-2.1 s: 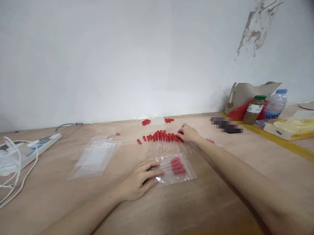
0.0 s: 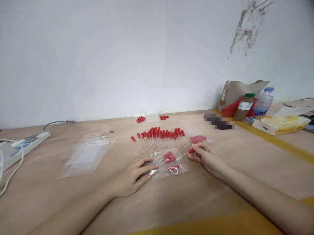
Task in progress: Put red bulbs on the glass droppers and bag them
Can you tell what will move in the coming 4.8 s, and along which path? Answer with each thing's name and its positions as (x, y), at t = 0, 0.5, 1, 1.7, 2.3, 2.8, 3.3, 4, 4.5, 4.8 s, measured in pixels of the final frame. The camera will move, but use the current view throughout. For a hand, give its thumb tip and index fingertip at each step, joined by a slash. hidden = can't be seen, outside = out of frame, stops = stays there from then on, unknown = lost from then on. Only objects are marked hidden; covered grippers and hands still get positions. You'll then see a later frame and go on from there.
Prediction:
clear zip bag: (165, 164) (165, 164) (164, 165) (188, 140) (195, 135) stops
clear zip bag: (87, 154) (87, 154) (87, 154) (87, 154) (87, 154) (86, 151) (134, 159) (154, 173) stops
glass dropper with red bulb: (185, 154) (172, 161) hidden hidden hidden hidden hidden hidden hidden hidden
glass dropper with red bulb: hidden hidden hidden hidden (185, 138) (184, 137) (183, 141) (180, 151) (171, 169) (166, 172)
left hand: (149, 175)/(159, 168) (149, 175)/(158, 161) (150, 176)/(158, 162) (149, 174)/(156, 164) (121, 147)/(120, 144) (99, 153)/(100, 158) (140, 164)/(144, 154) (155, 190)/(164, 177) (156, 188)/(165, 171) (157, 186)/(165, 164)
right hand: (191, 145)/(196, 148) (181, 158)/(184, 159) (180, 156)/(183, 157) (198, 132)/(196, 132) (203, 134)/(208, 135) (185, 135)/(187, 135) unknown

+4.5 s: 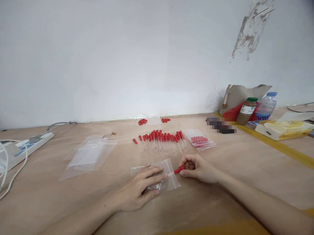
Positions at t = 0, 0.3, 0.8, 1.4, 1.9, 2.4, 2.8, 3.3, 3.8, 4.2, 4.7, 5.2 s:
clear zip bag: (158, 177) (157, 177) (161, 177) (165, 176) (165, 176) (167, 175) (166, 175) (165, 173) (164, 170) stops
glass dropper with red bulb: (173, 173) (168, 177) (168, 172) (164, 175) stops
glass dropper with red bulb: hidden hidden hidden (183, 139) (182, 138) (191, 139) (187, 156) (171, 170) (164, 169) stops
glass dropper with red bulb: hidden hidden hidden hidden hidden hidden hidden hidden (181, 143) (180, 143) (187, 137) (190, 151)
left hand: (158, 193)/(167, 175) (159, 190)/(167, 167) (157, 187)/(164, 172) (151, 184)/(161, 176) (152, 187)/(161, 177) (152, 184)/(160, 172) (152, 186)/(160, 172) (153, 185)/(159, 168) (151, 180)/(158, 167) stops
right hand: (179, 174)/(182, 169) (175, 179)/(177, 173) (176, 174)/(178, 170) (183, 158)/(183, 162) (177, 132)/(178, 132) (193, 123)/(194, 128) (194, 142)/(195, 146) (180, 166)/(181, 165) (184, 144)/(184, 146) (176, 140)/(180, 141) (183, 132)/(186, 138) (187, 147)/(193, 137)

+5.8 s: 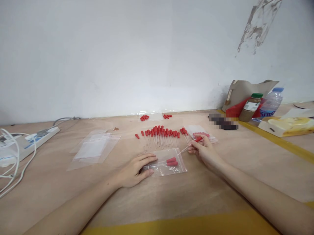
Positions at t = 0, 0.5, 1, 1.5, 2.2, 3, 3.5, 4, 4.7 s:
glass dropper with red bulb: (190, 146) (172, 156) (162, 157) (162, 157) (162, 157) (162, 157) hidden hidden hidden
glass dropper with red bulb: hidden (186, 136) (186, 136) (185, 136) (188, 141) (176, 151) (167, 156) hidden hidden
glass dropper with red bulb: hidden hidden hidden hidden (185, 138) (185, 138) (185, 138) (185, 138) (194, 134)
right hand: (191, 140)/(194, 136) (179, 154)/(180, 149) (183, 145)/(182, 146) (183, 136)/(185, 131) (187, 137)/(194, 131) (183, 146)/(184, 145) (177, 152)/(176, 148) (187, 137)/(187, 134) (190, 129)/(197, 121)

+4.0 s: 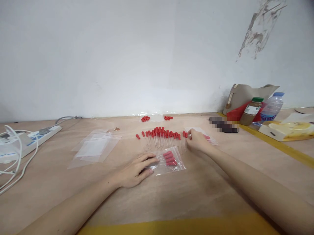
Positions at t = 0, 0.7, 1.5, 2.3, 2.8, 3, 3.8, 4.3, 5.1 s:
clear zip bag: (164, 161) (164, 160) (165, 161) (165, 161) (192, 151) (199, 134) (192, 135) stops
clear zip bag: hidden hidden hidden (95, 146) (95, 146) (95, 146) (95, 146) (95, 146) (147, 160)
glass dropper with red bulb: (185, 140) (195, 136) (190, 148) (166, 159) hidden hidden hidden hidden hidden
glass dropper with red bulb: hidden (184, 138) (184, 138) (184, 138) (184, 138) (184, 138) (184, 138) (185, 132) (188, 150)
left hand: (152, 170)/(160, 161) (152, 171)/(160, 161) (152, 172)/(160, 161) (152, 172)/(160, 158) (152, 171)/(158, 160) (152, 171)/(158, 160) (152, 170)/(158, 160) (123, 142)/(123, 140) (146, 167)/(152, 159)
right hand: (188, 139)/(188, 136) (191, 131)/(198, 123) (190, 143)/(194, 139) (181, 151)/(183, 153) (198, 141)/(194, 142) (210, 129)/(207, 128) (186, 137)/(185, 134) (182, 130)/(185, 124) (188, 145)/(190, 136)

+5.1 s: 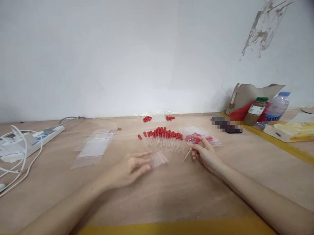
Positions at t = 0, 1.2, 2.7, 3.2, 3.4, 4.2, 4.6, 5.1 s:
clear zip bag: (150, 160) (159, 168) (166, 167) stops
glass dropper with red bulb: (191, 150) (170, 164) (167, 167) stops
glass dropper with red bulb: hidden (182, 143) (183, 142) (188, 139) (197, 145) (182, 157) (175, 162) (166, 165)
left hand: (149, 167)/(155, 159) (162, 179)/(169, 160) (154, 173)/(161, 165) (153, 171)/(161, 166) (153, 171)/(162, 166) (154, 173)/(161, 162) (155, 175)/(161, 160) (155, 174)/(156, 168)
right hand: (191, 145)/(193, 137) (178, 164)/(173, 162) (185, 141)/(186, 141) (185, 133)/(189, 136) (194, 138)/(197, 132) (191, 148)/(192, 146) (183, 161)/(181, 157) (184, 139)/(184, 137)

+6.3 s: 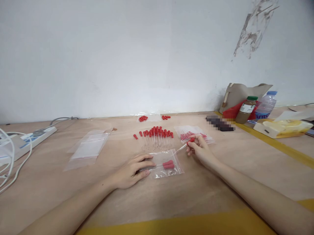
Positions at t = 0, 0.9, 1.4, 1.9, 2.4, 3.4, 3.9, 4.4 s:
glass dropper with red bulb: (185, 146) (164, 159) (162, 162) (162, 162) (162, 162) hidden hidden hidden
glass dropper with red bulb: hidden (173, 140) (173, 140) (173, 139) (187, 145) (171, 156) (170, 158) (162, 160)
left hand: (149, 172)/(156, 166) (149, 172)/(155, 158) (149, 172)/(156, 163) (149, 172)/(157, 163) (149, 172)/(157, 163) (149, 172)/(156, 158) stops
right hand: (187, 142)/(191, 139) (175, 159)/(173, 153) (178, 142)/(177, 140) (171, 137)/(171, 130) (187, 141)/(194, 135) (176, 156)/(176, 153) (178, 156)/(176, 155) (175, 152)/(175, 148)

